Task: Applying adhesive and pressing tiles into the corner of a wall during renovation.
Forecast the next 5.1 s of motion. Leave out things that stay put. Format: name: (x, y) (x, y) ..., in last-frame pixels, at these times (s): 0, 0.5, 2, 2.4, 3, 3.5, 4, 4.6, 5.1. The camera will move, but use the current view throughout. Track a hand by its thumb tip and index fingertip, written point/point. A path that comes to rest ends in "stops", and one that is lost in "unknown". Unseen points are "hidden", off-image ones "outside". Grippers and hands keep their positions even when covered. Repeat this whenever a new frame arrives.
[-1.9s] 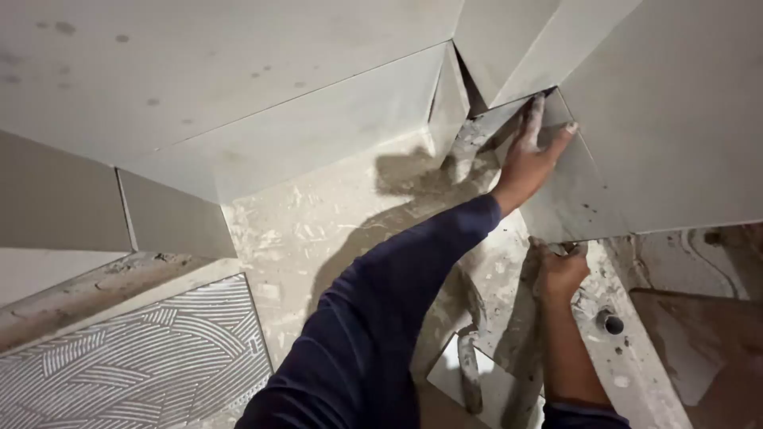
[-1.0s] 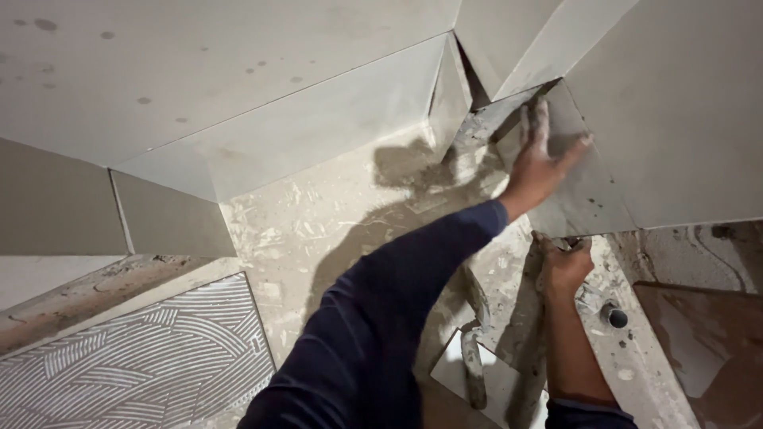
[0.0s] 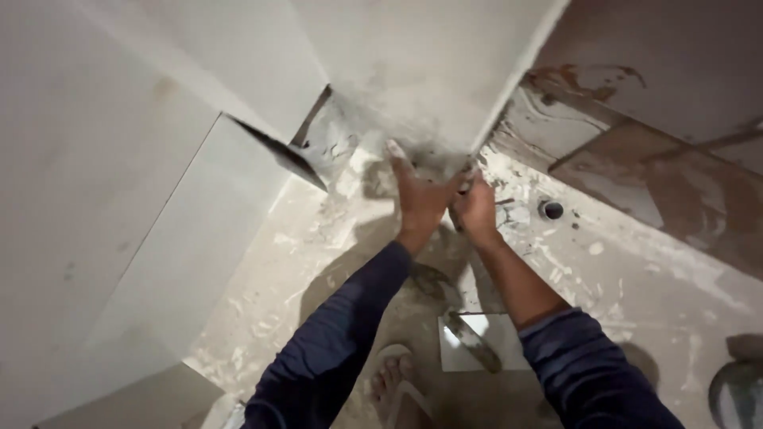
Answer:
mortar-covered trowel: (453, 319) (453, 319) (453, 319) (453, 319) (453, 319) (453, 319) (453, 319) (505, 291) (546, 182)
left hand: (468, 172)/(393, 153) (469, 179)/(413, 139) (450, 171)/(394, 137) (466, 167)/(394, 141) (448, 169)/(405, 141) (446, 166)/(439, 173) (454, 168)/(378, 136) (462, 172)/(397, 139) (460, 169)/(448, 159)
right hand: (452, 186)/(463, 176) (454, 185)/(467, 172) (484, 195)/(473, 174) (478, 179)/(481, 159) (516, 262)/(521, 258) (496, 291)/(510, 274) (531, 280)/(537, 272) (538, 329)/(537, 327) (549, 197)/(559, 182)

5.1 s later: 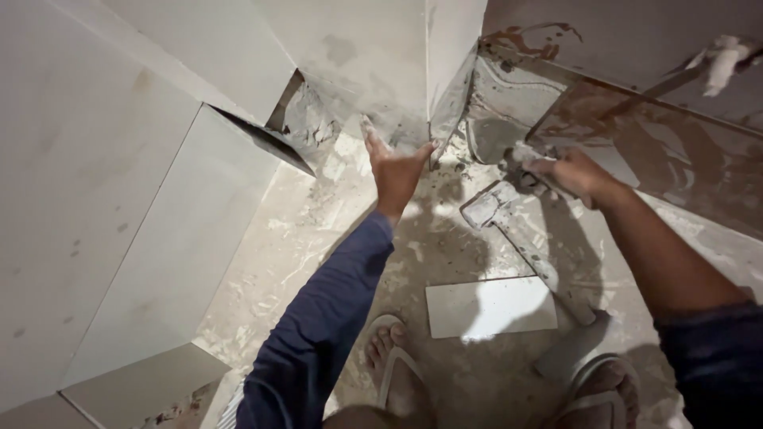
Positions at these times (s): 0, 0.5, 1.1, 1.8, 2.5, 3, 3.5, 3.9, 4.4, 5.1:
mortar-covered trowel: (522, 155) (506, 160) (509, 157) (527, 160) (519, 120) (519, 115) (508, 126) (496, 144) (497, 145) (528, 113)
smudged grey cut tile: (364, 119) (363, 120) (373, 115) (386, 124) (380, 126) stops
left hand: (433, 148)/(421, 141) (432, 149)/(418, 148) (435, 142)/(363, 118) (436, 144)/(367, 117) (433, 145)/(363, 120) stops
right hand: (522, 168)/(536, 154) (515, 167)/(521, 161) (525, 164)/(530, 159) (563, 176)/(562, 175) (550, 141)/(574, 146) (556, 136)/(584, 143) (550, 151)/(570, 145) (532, 169)/(548, 173) (549, 179)/(552, 185) (569, 147)/(594, 143)

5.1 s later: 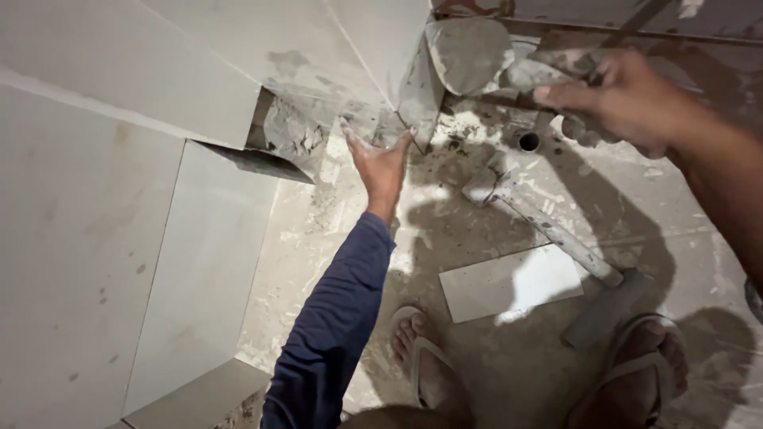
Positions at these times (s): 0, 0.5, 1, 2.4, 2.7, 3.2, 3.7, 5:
mortar-covered trowel: (507, 72) (508, 68) (509, 68) (493, 138) (521, 149) (488, 138) (493, 134) (496, 127)
mortar-stained mallet: (531, 212) (531, 212) (531, 212) (531, 212) (531, 212) (531, 212) (531, 212) (513, 286)
left hand: (414, 131)/(341, 125) (415, 132)/(341, 122) (417, 131)/(342, 121) (406, 136)/(347, 130) (413, 133)/(340, 124) (413, 135)/(339, 128) (411, 136)/(338, 129) (497, 255)/(508, 237)
right hand: (551, 103)/(583, 90) (536, 98)/(563, 103) (540, 97)/(563, 88) (559, 152)/(558, 149) (546, 170)/(557, 160) (495, 146)/(506, 149) (510, 146)/(523, 115) (515, 136)/(515, 134)

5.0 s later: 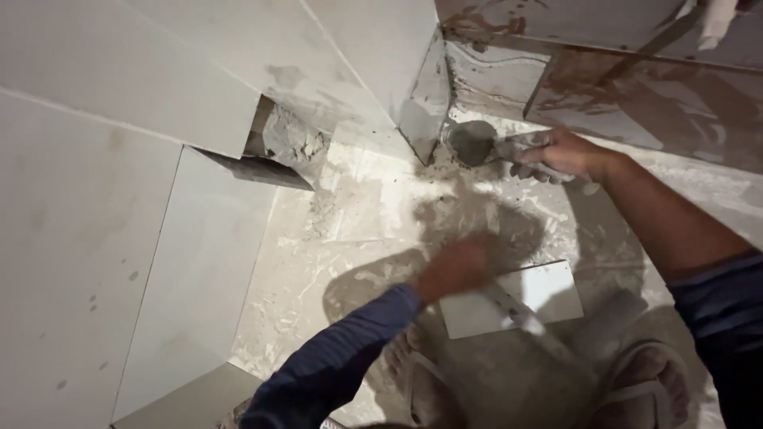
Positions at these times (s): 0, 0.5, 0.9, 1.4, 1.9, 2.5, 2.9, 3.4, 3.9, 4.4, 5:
mortar-stained mallet: (510, 306) (495, 293) stops
left hand: (495, 274)/(506, 257) (403, 137)/(386, 137) (401, 139)/(385, 139) (400, 134)/(382, 136) (402, 134)/(383, 135) (401, 134)/(384, 136) (400, 136)/(384, 138) (401, 135)/(386, 137) (404, 137)/(388, 135) (399, 144)/(384, 140) (416, 171)/(383, 155)
right hand: (517, 158)/(517, 154) (511, 153)/(531, 126) (511, 144)/(514, 135) (507, 161)/(514, 164) (506, 156)/(517, 146) (510, 170)/(509, 164) (514, 175)/(511, 167) (514, 176)/(514, 176) (515, 174)/(513, 174) (515, 170)/(522, 177) (509, 166)/(515, 169)

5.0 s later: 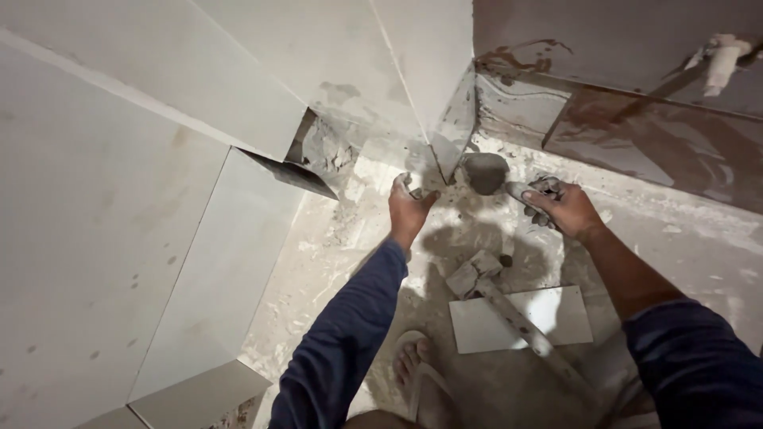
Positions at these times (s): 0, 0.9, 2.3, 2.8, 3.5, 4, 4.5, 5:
left hand: (437, 191)/(407, 173) (440, 189)/(432, 192) (445, 186)/(440, 191) (442, 188)/(435, 191) (447, 180)/(407, 167) (420, 178)/(366, 148) (420, 180)/(365, 153) (395, 158)/(389, 158)

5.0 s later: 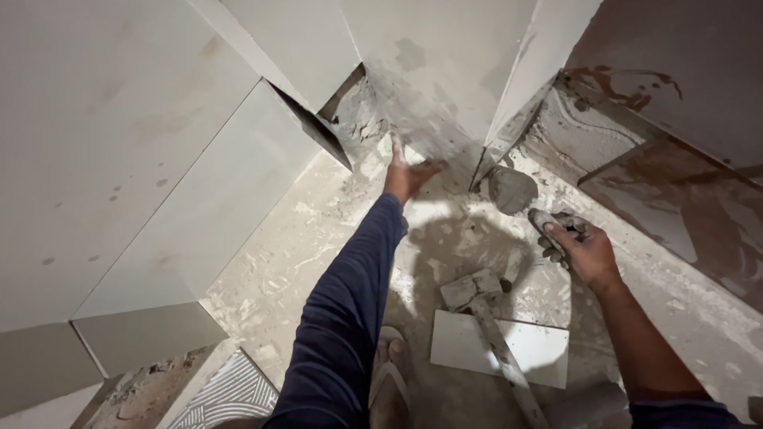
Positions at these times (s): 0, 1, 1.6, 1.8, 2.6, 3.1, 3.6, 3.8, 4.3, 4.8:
mortar-covered trowel: (532, 211) (524, 217) (524, 214) (524, 215) (519, 213) (519, 215) (518, 216) (518, 216) (522, 214) (545, 202)
left hand: (427, 146)/(416, 144) (445, 174)/(387, 133) (438, 171)/(391, 136) (440, 171)/(386, 134) (467, 199)/(424, 163) stops
right hand: (549, 228)/(549, 228) (526, 242)/(557, 224) (528, 244)/(539, 216) (528, 246)/(543, 217) (523, 241)/(535, 211) (521, 243)/(537, 217) (522, 245)/(540, 218) (522, 244)/(537, 215) (526, 236)/(541, 216) (547, 224)/(561, 214)

